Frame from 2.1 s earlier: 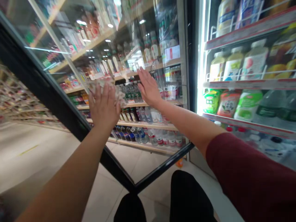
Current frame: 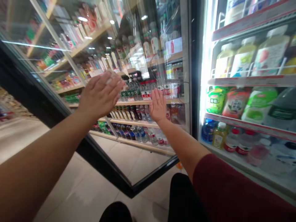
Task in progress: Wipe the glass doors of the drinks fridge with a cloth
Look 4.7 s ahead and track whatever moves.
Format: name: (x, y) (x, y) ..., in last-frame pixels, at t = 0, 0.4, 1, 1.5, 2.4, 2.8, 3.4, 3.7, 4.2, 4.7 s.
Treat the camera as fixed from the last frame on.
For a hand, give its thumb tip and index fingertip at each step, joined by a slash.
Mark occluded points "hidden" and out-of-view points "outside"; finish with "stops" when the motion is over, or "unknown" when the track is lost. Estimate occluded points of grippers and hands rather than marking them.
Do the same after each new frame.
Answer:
pale patterned cloth: (107, 85) (123, 83) (85, 73) (110, 130) (82, 67) (82, 65) (128, 127) (85, 65) (122, 81) (123, 99)
left hand: (118, 92)/(119, 76) (131, 89)/(134, 78) (114, 96)/(111, 79) (122, 139)/(123, 127) (114, 92)/(107, 71) (112, 92)/(109, 71) (129, 129)/(139, 121) (116, 92)/(112, 72) (135, 95)/(136, 82) (126, 104)/(129, 89)

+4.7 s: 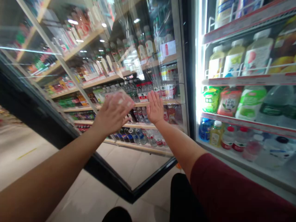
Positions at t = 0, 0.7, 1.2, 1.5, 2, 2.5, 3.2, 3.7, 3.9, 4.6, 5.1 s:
pale patterned cloth: (119, 103) (94, 121) (96, 105) (118, 112) (108, 79) (95, 83) (122, 102) (139, 95) (143, 78) (166, 83) (180, 101)
left hand: (123, 108)/(125, 93) (117, 135)/(117, 120) (116, 119)/(117, 105) (125, 123)/(132, 113) (129, 100)/(131, 86) (122, 102)/(121, 86) (113, 102)/(99, 77) (111, 102)/(100, 81) (112, 101)/(100, 81) (111, 102)/(100, 82) (111, 102)/(102, 80)
right hand: (148, 105)/(148, 94) (147, 105)/(148, 94) (147, 105)/(148, 94) (147, 105)/(147, 94) (148, 105)/(148, 94) (148, 105)/(148, 94) (117, 122)/(113, 112) (136, 98)/(129, 89) (142, 87)/(135, 78) (161, 86)/(160, 74) (175, 100)/(177, 91)

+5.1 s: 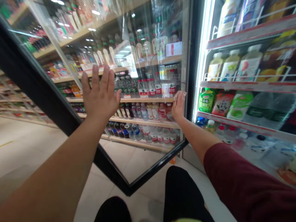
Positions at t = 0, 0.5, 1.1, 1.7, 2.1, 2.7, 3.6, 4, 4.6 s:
pale patterned cloth: (180, 100) (172, 112) (160, 101) (137, 91) (134, 64) (140, 67) (168, 66) (181, 86) (182, 99)
right hand: (176, 99)/(178, 90) (168, 109)/(172, 101) (153, 106)/(153, 95) (131, 103)/(127, 91) (128, 76)/(124, 61) (130, 73)/(129, 59) (160, 68)/(166, 57) (174, 85)/(180, 76) (176, 103)/(180, 94)

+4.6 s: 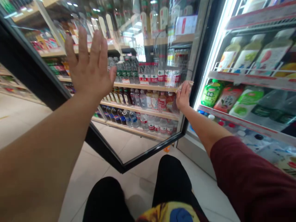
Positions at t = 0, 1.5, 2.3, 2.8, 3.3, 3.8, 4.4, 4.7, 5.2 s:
pale patterned cloth: (185, 89) (135, 50) (149, 16) (168, 52) (179, 64) (189, 75) (184, 98) (173, 113) (159, 98)
left hand: (115, 77)/(108, 38) (118, 72)/(111, 36) (116, 77)/(108, 38) (114, 75)/(107, 37) (113, 78)/(103, 38) (113, 77)/(104, 38) (116, 76)/(106, 38) (117, 74)/(107, 39) (122, 73)/(110, 39)
right hand: (178, 92)/(183, 83) (126, 64)/(120, 45) (137, 33)/(139, 8) (158, 53)/(164, 38) (171, 60)/(178, 50) (183, 70)/(191, 65) (179, 98)/(185, 94) (167, 110)/(173, 101) (150, 101)/(151, 90)

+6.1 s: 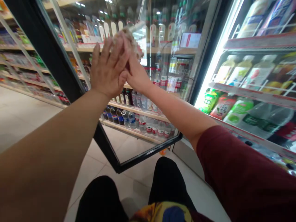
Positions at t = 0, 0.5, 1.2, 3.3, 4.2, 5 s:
pale patterned cloth: (128, 46) (118, 43) (126, 68) hidden (123, 59) (125, 67)
left hand: (130, 75)/(130, 50) (123, 68)/(125, 50) (121, 74)/(131, 61) unknown
right hand: (120, 60)/(121, 41) (148, 79)/(150, 65) (147, 81)/(147, 68) (147, 82)/(146, 68) (147, 82)/(146, 68) (126, 81)/(119, 66)

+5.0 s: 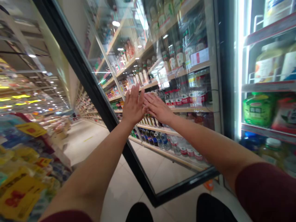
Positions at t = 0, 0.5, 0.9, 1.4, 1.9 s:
pale patterned cloth: (144, 102) (160, 91) (161, 87) (166, 78) (173, 67)
left hand: (147, 105)/(144, 88) (147, 98)/(137, 82) (150, 98)/(138, 81) stops
right hand: (147, 111)/(141, 102) (162, 94)/(153, 86) (155, 92)/(149, 82) (162, 80)/(156, 71) (169, 67)/(169, 57)

